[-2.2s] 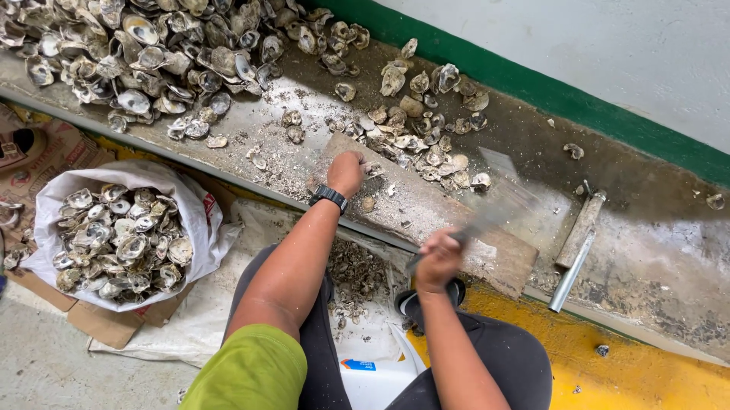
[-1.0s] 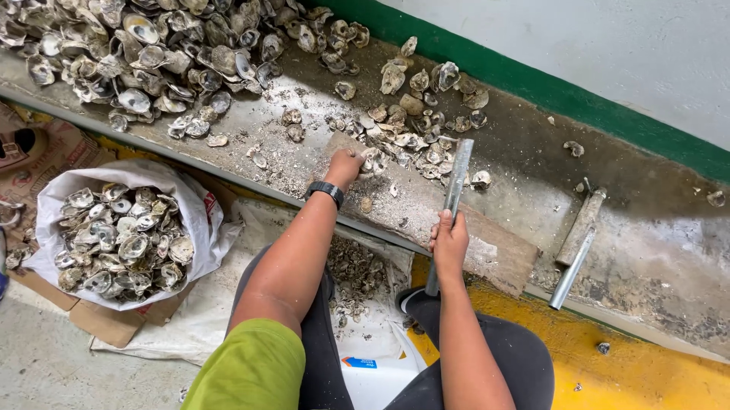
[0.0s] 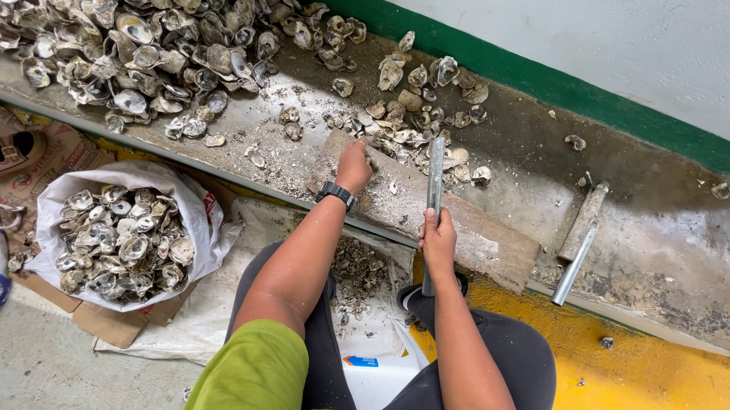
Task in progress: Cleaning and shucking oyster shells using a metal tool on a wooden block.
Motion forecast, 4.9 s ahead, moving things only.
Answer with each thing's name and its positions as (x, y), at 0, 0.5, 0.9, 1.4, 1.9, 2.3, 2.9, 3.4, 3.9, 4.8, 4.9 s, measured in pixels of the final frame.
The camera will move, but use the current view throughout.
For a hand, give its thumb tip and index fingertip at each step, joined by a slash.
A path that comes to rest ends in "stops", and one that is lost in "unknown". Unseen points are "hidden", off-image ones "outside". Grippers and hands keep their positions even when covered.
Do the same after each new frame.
metal pipe tool with spike: (433, 214) (425, 204) (422, 203) (436, 214) (429, 219) (433, 218) (428, 215) (419, 213) (414, 213) (416, 218) (444, 203)
left hand: (367, 164)/(373, 143) (364, 161)/(366, 148) (365, 159)/(368, 151) (364, 158)/(365, 150) (360, 157)/(359, 147) (372, 164)/(373, 158) (367, 162)/(370, 155) (356, 164)/(350, 158) (356, 168)/(350, 168) stops
right hand: (430, 209)/(424, 217) (418, 212)/(418, 216) (410, 218)/(413, 224) (422, 221)/(423, 221) (424, 214)/(421, 221) (431, 211)/(424, 221) (427, 211)/(419, 220) (417, 214)/(412, 222) (405, 219)/(404, 232) (406, 216)/(404, 228) (429, 215)/(423, 215)

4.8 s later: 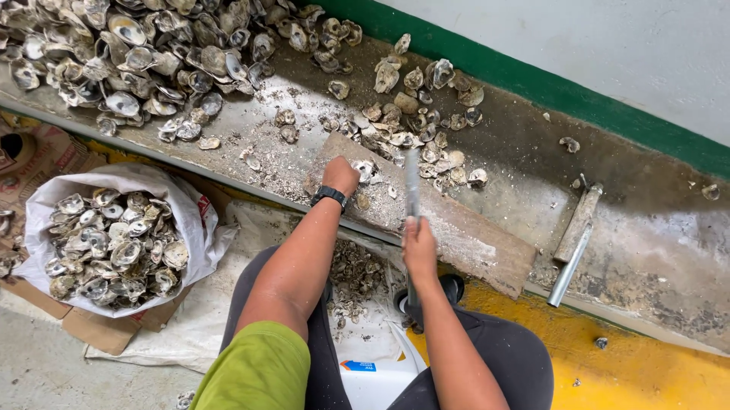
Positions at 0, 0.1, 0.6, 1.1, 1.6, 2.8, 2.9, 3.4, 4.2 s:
metal pipe tool with spike: (413, 222) (441, 207) (438, 213) (435, 207) (428, 216) (402, 231) (398, 216) (415, 237) (414, 232)
pale oyster shell: (365, 172) (366, 172) (367, 171) (367, 166) (369, 173) (375, 169) (368, 157) (359, 153) (95, 258)
left hand: (353, 171)/(347, 170) (354, 172)/(349, 171) (357, 171)/(352, 169) (359, 169)/(349, 162) (357, 171)/(352, 166) (368, 171)/(357, 160) (367, 167)/(358, 159) (366, 159)/(364, 153) (125, 250)/(108, 250)
right hand: (402, 220)/(401, 232) (426, 219)/(420, 218) (425, 223)/(421, 216) (431, 213)/(425, 211) (420, 227)/(418, 225) (394, 228)/(397, 239) (392, 227)/(402, 234) (414, 223)/(406, 237) (404, 225)/(407, 228)

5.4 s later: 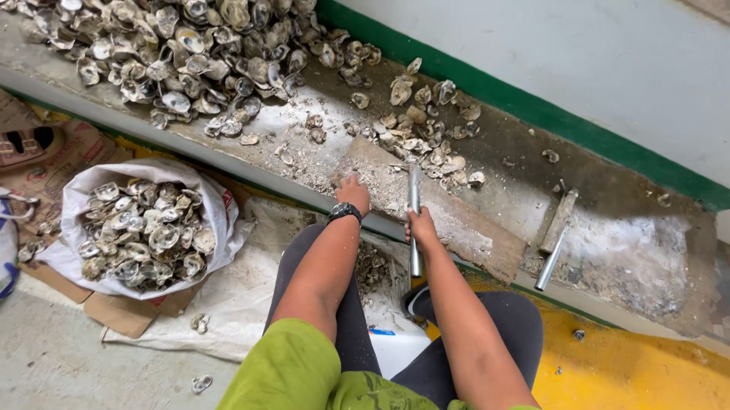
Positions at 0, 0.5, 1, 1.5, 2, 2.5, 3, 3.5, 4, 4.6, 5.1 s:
metal pipe tool with spike: (414, 219) (421, 237) (431, 256) (506, 245) (512, 236) (463, 207) (474, 197) (469, 196) (414, 216) (412, 217) (406, 222)
cupped oyster shell: (400, 91) (400, 91) (400, 91) (400, 91) (400, 91) (400, 91) (387, 93) (393, 170) (369, 170) (372, 178) (373, 178)
left hand: (362, 198)/(362, 190) (361, 200)/(355, 186) (360, 196)/(360, 182) (365, 191)/(358, 169) (356, 187)/(350, 165) (402, 105)/(392, 79) (387, 103)/(388, 94) (381, 159)/(393, 159) (363, 170)/(360, 160) (362, 176)/(363, 167) (363, 177)/(361, 168)
right hand: (408, 209)/(411, 210) (416, 223)/(417, 226) (424, 244)/(423, 243) (502, 240)/(510, 253) (511, 228)/(516, 238) (456, 201)/(457, 202) (470, 186)/(466, 188) (458, 201)/(466, 188) (408, 231)/(412, 227) (408, 221)/(412, 225) (401, 227)/(411, 231)

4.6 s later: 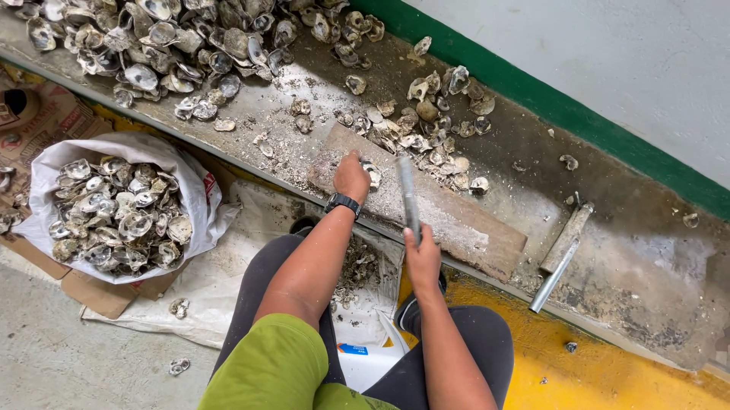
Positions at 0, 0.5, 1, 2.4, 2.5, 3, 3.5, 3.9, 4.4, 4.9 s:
metal pipe tool with spike: (412, 222) (405, 225) (408, 228) (433, 240) (433, 238) (448, 230) (445, 230) (445, 231) (449, 228) (443, 220)
cupped oyster shell: (370, 175) (371, 175) (373, 164) (93, 210) hidden hidden hidden hidden hidden hidden
brownish oyster shell: hidden hidden hidden hidden hidden hidden hidden hidden (392, 107) (399, 189)
left hand: (360, 169)/(362, 160) (361, 171)/(361, 159) (370, 165)/(365, 156) (121, 216)/(114, 210) (160, 189)/(158, 180) (396, 128)/(398, 117) (392, 129)/(397, 116) (396, 132)/(402, 119) (393, 122)/(401, 107) (390, 197)/(394, 173)
right hand: (406, 228)/(411, 231) (399, 231)/(410, 235) (398, 230)/(400, 235) (440, 223)/(428, 228) (440, 221)/(428, 227) (456, 215)/(442, 219) (455, 213)/(440, 216) (454, 214)/(440, 218) (457, 212)/(442, 216) (445, 211)/(432, 212)

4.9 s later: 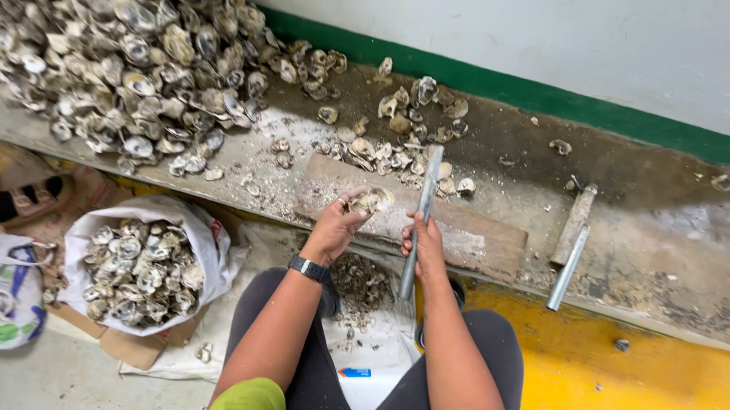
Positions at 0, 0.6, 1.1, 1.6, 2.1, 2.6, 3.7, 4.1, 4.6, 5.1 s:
metal pipe tool with spike: (421, 222) (428, 222) (423, 223) (427, 222) (424, 227) (427, 224) (398, 225) (403, 225) (401, 222) (430, 208)
brownish oyster shell: (371, 202) (395, 213) (393, 212) (406, 212) (401, 212) (361, 195) (362, 188) (368, 189) stops
small white oyster shell half: hidden hidden hidden (344, 193) (307, 172) stops
left hand: (363, 210)/(364, 187) (383, 209)/(387, 203) (379, 204)/(384, 208) (354, 195)/(357, 190) (391, 202)/(405, 208) (360, 205)/(358, 185) (364, 192)/(355, 190) (367, 191)/(356, 191) stops
right hand: (420, 213)/(410, 216) (414, 217)/(419, 221) (414, 216)/(416, 224) (415, 215)/(417, 220) (409, 223)/(412, 225) (415, 223)/(418, 228) (395, 237)/(404, 244) (398, 233)/(412, 235) (395, 232)/(407, 239) (418, 221)/(423, 225)

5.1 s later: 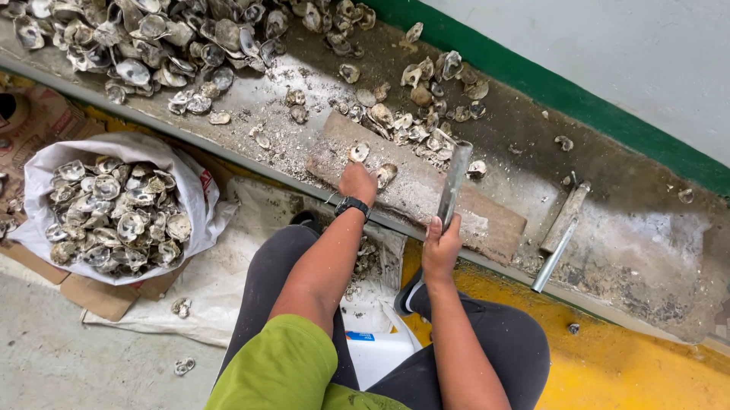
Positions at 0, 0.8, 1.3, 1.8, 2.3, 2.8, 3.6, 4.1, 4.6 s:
metal pipe tool with spike: (448, 205) (410, 212) (416, 201) (442, 196) (418, 208) (418, 208) (401, 214) (425, 200) (423, 205)
pale oyster shell piece: hidden hidden hidden hidden (379, 157) (374, 176) (378, 174) (391, 156) (348, 125)
left hand: (373, 176)/(363, 176) (378, 171)/(367, 172) (378, 171)/(367, 171) (378, 169)/(368, 169) (378, 158)/(372, 143) (366, 171)/(358, 170) (368, 168)/(359, 171) (384, 158)/(379, 158) (352, 122)/(355, 118)
right hand: (436, 217)/(436, 220) (406, 221)/(414, 225) (409, 215)/(418, 224) (433, 206)/(436, 212) (413, 215)/(417, 226) (413, 215)/(421, 220) (398, 224)/(408, 230) (418, 211)/(419, 209) (420, 211)/(416, 212)

